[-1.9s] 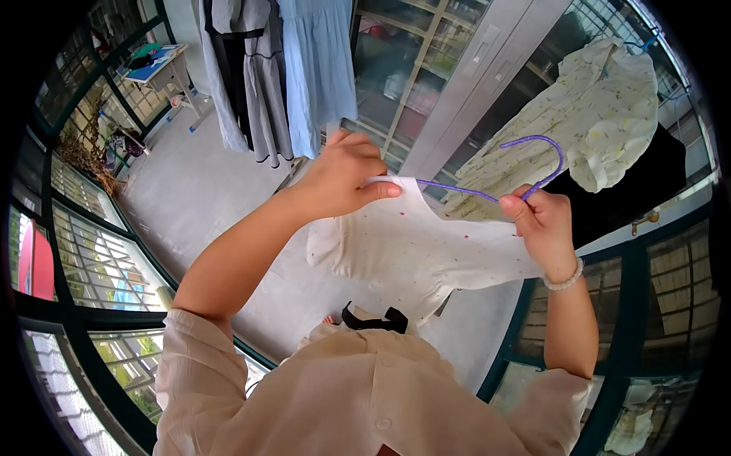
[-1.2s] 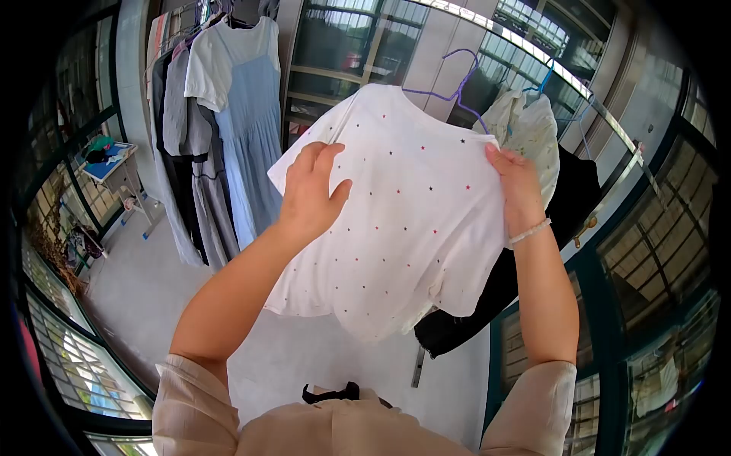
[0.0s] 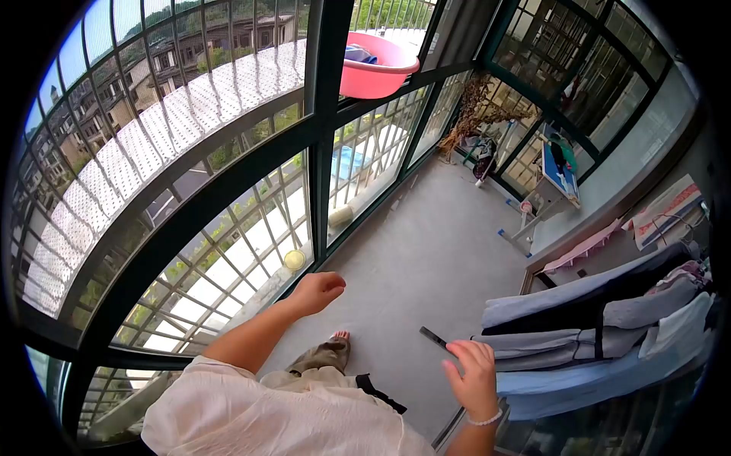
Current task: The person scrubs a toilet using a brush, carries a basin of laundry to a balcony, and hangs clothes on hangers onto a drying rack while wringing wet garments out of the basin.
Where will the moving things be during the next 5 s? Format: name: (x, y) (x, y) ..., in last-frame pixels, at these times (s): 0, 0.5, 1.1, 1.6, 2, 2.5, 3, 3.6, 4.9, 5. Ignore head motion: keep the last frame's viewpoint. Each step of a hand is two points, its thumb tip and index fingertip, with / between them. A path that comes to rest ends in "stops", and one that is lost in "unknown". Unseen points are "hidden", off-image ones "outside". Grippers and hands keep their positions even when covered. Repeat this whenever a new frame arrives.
blue two-tone cloth: (358, 54) (358, 54) (358, 54) (350, 27) (354, 14) (342, 12) hidden hidden (326, 20) (331, 21)
gray-blue cloth: hidden hidden hidden hidden (342, 57) (342, 57) (342, 57) (342, 57) (348, 1) (352, 14)
left hand: (343, 289)/(343, 284) (379, 155)/(380, 152) (396, 75)/(398, 68) (368, 37)/(345, 12) (356, 11)/(341, 6) outside/(343, 2) (283, 12)/(280, 15) (282, 29)/(273, 34) outside outside
right hand: (449, 363)/(455, 348) (439, 211)/(436, 200) (387, 42)/(380, 35) (353, 14)/(346, 16) (357, 4)/(347, 10) outside (288, 7)/(280, 13) (268, 32)/(267, 39) outside outside/(323, 4)

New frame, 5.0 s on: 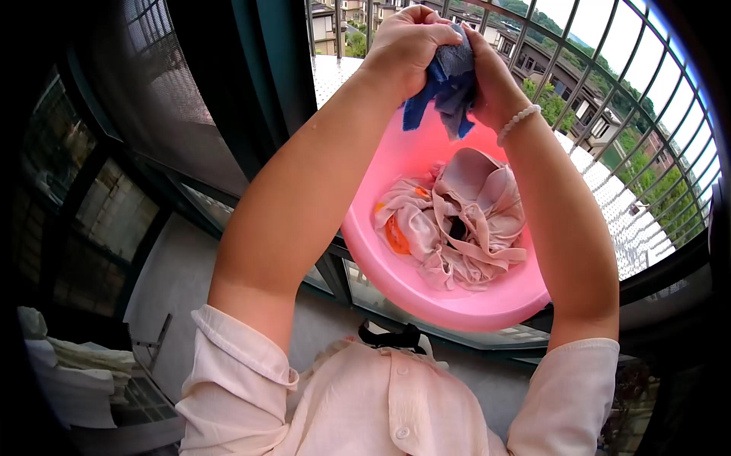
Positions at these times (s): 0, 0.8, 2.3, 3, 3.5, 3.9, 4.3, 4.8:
blue two-tone cloth: (428, 82) (423, 33) (339, 71) (366, 43) (355, 51) (359, 107) stops
gray-blue cloth: (457, 85) (453, 81) hidden hidden hidden hidden (393, 108) (393, 108)
pale pink bra: (480, 199) (480, 199) (480, 199) (480, 199) (480, 199) (480, 199) (480, 201) (514, 144)
left hand: (453, 26)/(437, 22) (438, 15)/(426, 20) (310, 47)/(341, 46) (342, 53)/(350, 53) (331, 63)/(332, 66) (373, 36)/(361, 56) (484, 150)/(472, 126) (495, 140)/(503, 109)
right hand: (464, 28)/(440, 40) (454, 24)/(455, 35) (326, 48)/(331, 32) (356, 49)/(355, 52) (344, 54)/(346, 57) (437, 57)/(451, 71) (496, 185)/(485, 159) (528, 77)/(529, 69)

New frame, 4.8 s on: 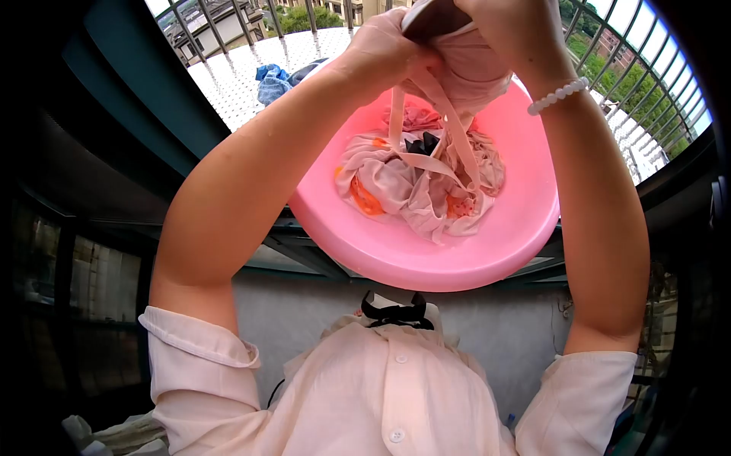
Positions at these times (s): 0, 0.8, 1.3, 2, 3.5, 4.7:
pale pink bra: (459, 57) (356, 173) (364, 184) (388, 187) stops
white fruit-print shorts: (383, 182) (435, 189) (435, 168) (468, 44) (463, 58) (296, 41)
left hand: (437, 63)/(436, 29) (330, 142)/(362, 141) (330, 162)/(377, 136) (452, 33)/(451, 30) (495, 22)/(512, 63) outside/(295, 6)
right hand: outside (461, 166)/(450, 140) (424, 94)/(430, 83) outside (435, 125)/(448, 126) (283, 196)/(242, 238)

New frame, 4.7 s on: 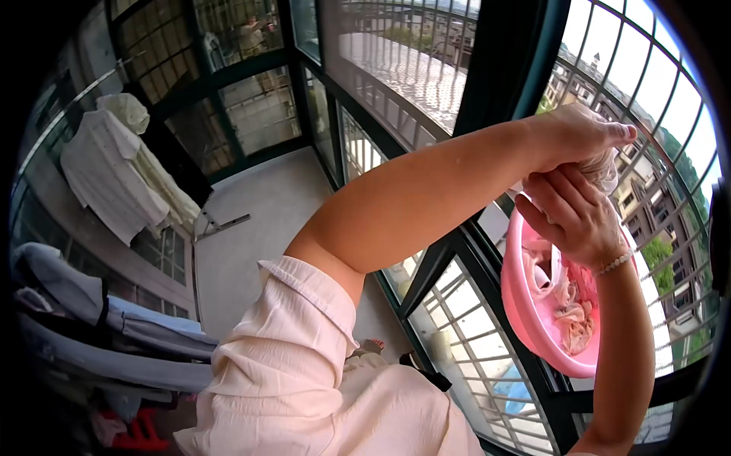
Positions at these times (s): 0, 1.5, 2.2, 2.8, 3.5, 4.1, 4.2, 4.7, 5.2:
white fruit-print shorts: (596, 171) (193, 328) (309, 447) outside (200, 446) (150, 350) (152, 330) (165, 260) (162, 212)
pale pink wire hanger: hidden hidden hidden hidden (141, 425) (112, 346) (107, 325) (162, 188) (200, 145)
left hand: (624, 138)/(605, 158) (200, 343)/(190, 339) outside outside outside/(171, 452) (192, 366)/(191, 363) (200, 349)/(198, 348) (178, 305)/(170, 312) (164, 217)/(157, 218)
right hand: (540, 212)/(524, 203) (172, 300)/(154, 312) unknown

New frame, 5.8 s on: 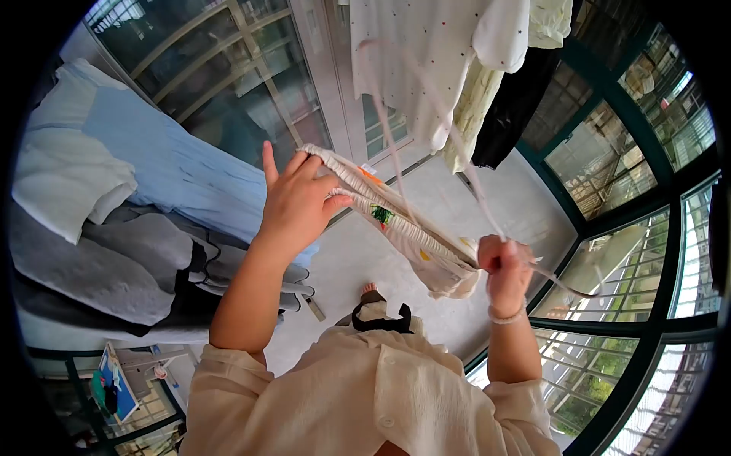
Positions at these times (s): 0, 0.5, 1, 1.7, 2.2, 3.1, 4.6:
white fruit-print shorts: (405, 228) (412, 181) (415, 189) (400, 228) (395, 214) (348, 216) (398, 200)
pale pink wire hanger: (451, 188) (450, 112) (465, 88) (481, 114) (486, 90) (383, 147) (426, 121)
left hand: (350, 203)/(338, 189) (353, 156)/(352, 144) (368, 146)/(376, 146) (399, 180)/(400, 178) (401, 171)/(415, 165) (358, 180)/(358, 172) (364, 147)/(364, 140)
right hand: (513, 244)/(487, 269) (518, 128)/(516, 164) (518, 105)/(508, 139) (530, 127)/(517, 157) (517, 119)/(501, 153) (437, 132)/(427, 163) (452, 177)/(442, 172)

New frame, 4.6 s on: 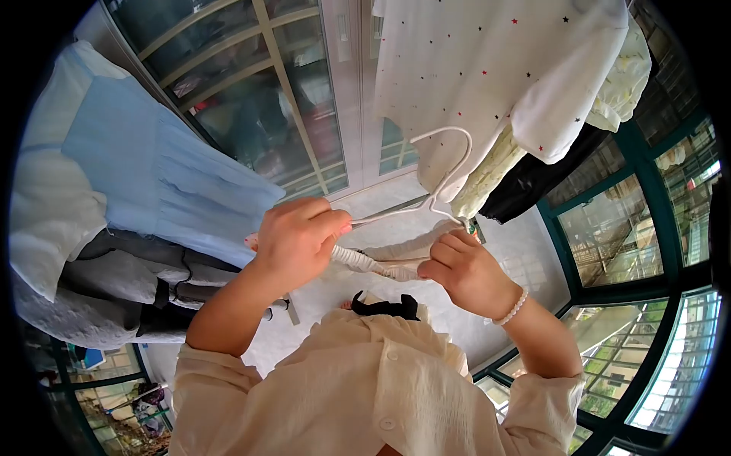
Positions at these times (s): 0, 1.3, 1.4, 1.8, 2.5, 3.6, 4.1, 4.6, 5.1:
white fruit-print shorts: (383, 260) (371, 226) (363, 219) (402, 33) (339, 60) hidden hidden hidden hidden
pale pink wire hanger: (425, 209) (293, 113) (297, 85) hidden hidden hidden hidden hidden hidden
left hand: (342, 228)/(343, 222) (208, 172)/(204, 168) (204, 149)/(200, 140) (217, 173)/(207, 154) (406, 291)/(410, 290) outside outside unknown
right hand: (437, 277)/(426, 270) (498, 198)/(509, 149) (510, 174)/(515, 151) unknown

